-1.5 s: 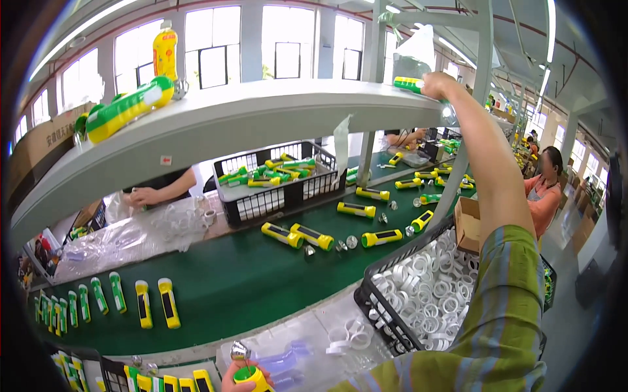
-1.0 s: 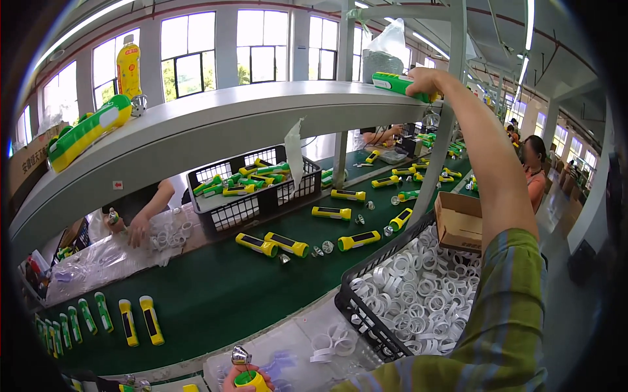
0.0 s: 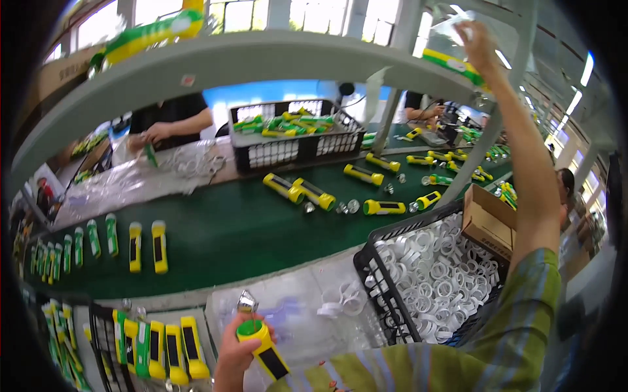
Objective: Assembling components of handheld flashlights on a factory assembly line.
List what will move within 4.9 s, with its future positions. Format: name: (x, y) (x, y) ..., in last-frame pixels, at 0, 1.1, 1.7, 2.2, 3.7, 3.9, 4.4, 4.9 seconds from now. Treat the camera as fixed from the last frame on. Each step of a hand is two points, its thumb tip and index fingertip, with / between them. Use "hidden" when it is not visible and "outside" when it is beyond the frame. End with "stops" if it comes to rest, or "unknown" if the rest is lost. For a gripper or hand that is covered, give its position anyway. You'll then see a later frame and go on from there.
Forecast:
green and yellow solar flashlight: (265, 351) outside outside (280, 390) (282, 357) (285, 381) (265, 345) (277, 359)
white plastic ring: hidden (329, 309) (329, 309) (329, 309) (294, 336) (300, 362) (289, 324) (287, 337)
clear plastic lens: hidden hidden (289, 334) (277, 376) hidden hidden hidden hidden
left hand: (259, 341)/(259, 316) outside/(277, 365) (260, 374)/(272, 366) (277, 380)/(282, 365) (289, 382)/(268, 355) (284, 388)/(272, 360) (258, 367)/(255, 341) (279, 388)/(275, 364)
right hand: (453, 31)/(458, 25) outside/(247, 378) (294, 345)/(291, 332) (292, 386)/(284, 376) (293, 340)/(292, 324) (298, 363)/(294, 343) (294, 333)/(290, 317) (290, 335)/(283, 329)

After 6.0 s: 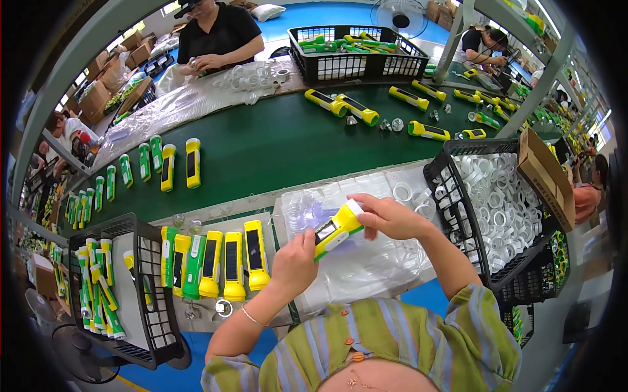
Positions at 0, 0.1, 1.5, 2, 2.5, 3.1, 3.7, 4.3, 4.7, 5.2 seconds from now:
green and yellow solar flashlight: (334, 231) (333, 234) (338, 273) (343, 265) (337, 269) (276, 280) (151, 321) (179, 292) (256, 259) (208, 202)
white plastic ring: (355, 208) (355, 211) (339, 271) (349, 268) (344, 247) (266, 219) (121, 282) (152, 244) (243, 207) (174, 158)
clear plastic lens: hidden hidden (339, 267) (351, 260) hidden hidden hidden hidden hidden (179, 165)
left hand: (313, 257)/(311, 231) (316, 262)/(313, 235) (354, 286)/(343, 239) (354, 271)/(349, 251) (352, 274)/(354, 248) (313, 280)/(314, 265) (160, 300)/(165, 275) (188, 272)/(204, 271) (256, 225)/(265, 214) (203, 200)/(200, 166)
right hand: (359, 209)/(347, 201) (359, 224)/(357, 212) (331, 297)/(309, 248) (346, 264)/(327, 254) (335, 248)/(325, 242) (256, 224)/(245, 222) (114, 287)/(117, 284) (146, 254)/(150, 236) (226, 211)/(227, 206) (234, 263)/(234, 207)

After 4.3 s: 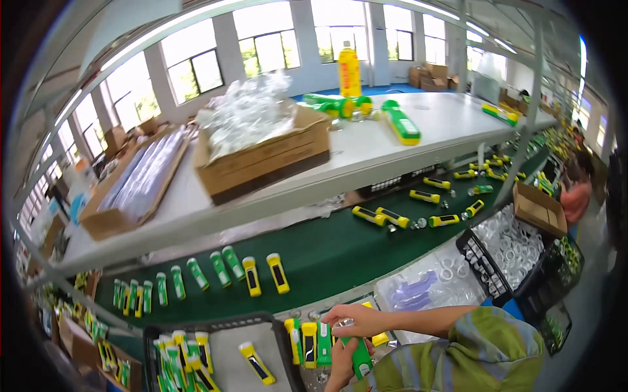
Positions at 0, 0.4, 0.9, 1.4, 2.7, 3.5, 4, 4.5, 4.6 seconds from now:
green and yellow solar flashlight: (355, 351) (382, 322) (391, 288) (419, 273) (383, 329) (375, 329) (404, 318) (428, 338) (431, 341)
white plastic ring: (342, 324) (399, 286) (384, 267) (409, 253) (366, 307) (358, 307) (393, 300) (424, 322) (429, 326)
clear plastic lens: hidden hidden (367, 275) (396, 257) hidden hidden (386, 300) (414, 317) (417, 320)
left hand: (356, 338)/(362, 336) (359, 307)/(361, 299) (394, 289)/(381, 273) (287, 171)/(264, 136) (372, 321)/(380, 321) (374, 324)/(373, 320) (411, 317)/(398, 308) (432, 336)/(417, 325) (434, 338)/(420, 329)
right hand: (335, 332)/(327, 322) (384, 295)/(372, 294) (404, 316)/(389, 292) (418, 306)/(411, 281) (381, 274)/(381, 273) (350, 261)/(350, 259) (408, 317)/(408, 312) (429, 336)/(432, 329) (432, 337)/(437, 329)

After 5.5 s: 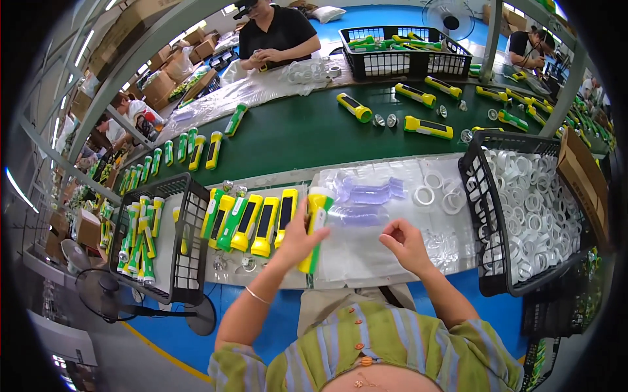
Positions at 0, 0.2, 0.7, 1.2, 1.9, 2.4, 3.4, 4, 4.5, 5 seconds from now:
green and yellow solar flashlight: (314, 232) (281, 167) (256, 134) (251, 130) stops
green and yellow solar flashlight: (354, 108) (354, 108) (354, 108) (329, 119) (358, 252) (371, 258) (366, 253) (362, 249) (370, 263) (389, 240)
white plastic ring: (321, 194) (288, 144) (259, 116) stops
white plastic ring: (424, 195) (424, 195) (424, 195) (424, 195) (424, 195) (424, 195) (424, 195) (421, 195) (377, 240) (413, 203)
clear plastic lens: hidden hidden hidden hidden hidden hidden (388, 228) (365, 230) hidden hidden
left hand: (325, 230)/(302, 196) (289, 174)/(273, 148) (265, 143)/(253, 121) (322, 141)/(322, 109) (378, 261)/(377, 223) (393, 270)/(391, 229) (364, 239)/(374, 235) (363, 229)/(368, 224) (369, 239)/(379, 232) (379, 267)/(383, 232)
right hand: (380, 239)/(385, 235) (406, 229)/(411, 226) (385, 149)/(390, 144) (341, 125)/(345, 116) (375, 232)/(365, 210) (375, 254)/(367, 219) (393, 236)/(394, 223) (416, 209)/(420, 200) (371, 259)/(372, 235) (404, 213)/(409, 191)

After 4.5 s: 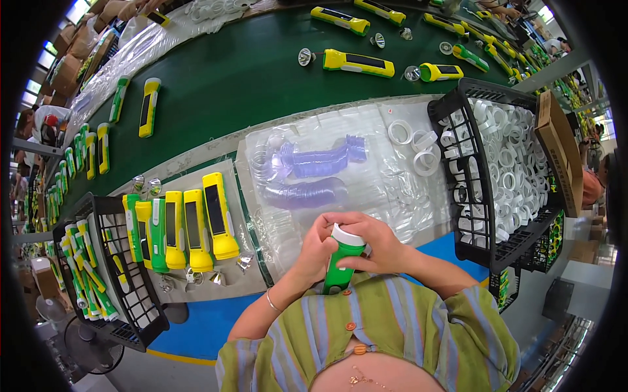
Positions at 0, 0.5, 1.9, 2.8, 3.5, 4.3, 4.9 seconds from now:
green and yellow solar flashlight: (342, 262) (368, 240) (353, 212) (366, 215) (355, 262) (350, 252) (113, 179)
green and yellow solar flashlight: (359, 64) (359, 64) (359, 64) (359, 64) (359, 64) (359, 64) (334, 69)
white plastic ring: (347, 235) (400, 194) (380, 176) (390, 173) (366, 270) (382, 203) (87, 142)
left hand: (337, 234)/(342, 209) (356, 269)/(351, 218) (334, 237)/(337, 197) (359, 253)/(347, 227) (363, 263)/(359, 232) (337, 290)/(357, 255) (120, 201)/(126, 196)
right hand: (343, 256)/(341, 230) (386, 208)/(391, 176) (382, 170)/(370, 169) (380, 163)/(362, 158) (349, 291)/(321, 231) (374, 193)/(352, 184) (350, 81)/(354, 58)

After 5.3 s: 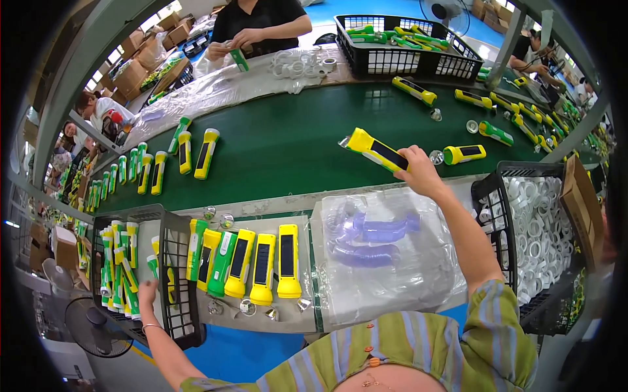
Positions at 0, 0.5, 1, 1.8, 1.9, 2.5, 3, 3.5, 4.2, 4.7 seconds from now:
green and yellow solar flashlight: (155, 272) (178, 281) stops
green and yellow solar flashlight: (381, 154) (370, 271) (401, 308) (384, 313) (382, 313) (395, 316) (387, 310) (394, 312) (414, 283) (405, 268)
white plastic ring: (451, 212) (451, 212) (451, 212) (451, 212) (451, 212) (451, 212) (434, 226) (400, 287) (444, 253) (432, 239)
clear plastic lens: hidden hidden hidden hidden (394, 254) (396, 298) (382, 287) (392, 288) hidden hidden
left hand: (149, 277)/(144, 279) (360, 255)/(363, 225) (408, 303)/(410, 273) (381, 293)/(391, 281) (376, 287)/(385, 281) (390, 303)/(395, 288) (376, 291)/(383, 281) (383, 294)/(393, 278) (394, 307)/(394, 274) (385, 291)/(385, 257)
right hand: (398, 176)/(400, 155) (383, 293)/(392, 267) (414, 279)/(401, 263) (395, 288)/(391, 261) (395, 271)/(400, 251) (405, 312)/(403, 300) (431, 248)/(437, 241) (392, 310)/(395, 285) (429, 262)/(437, 238) (433, 245)/(426, 225)

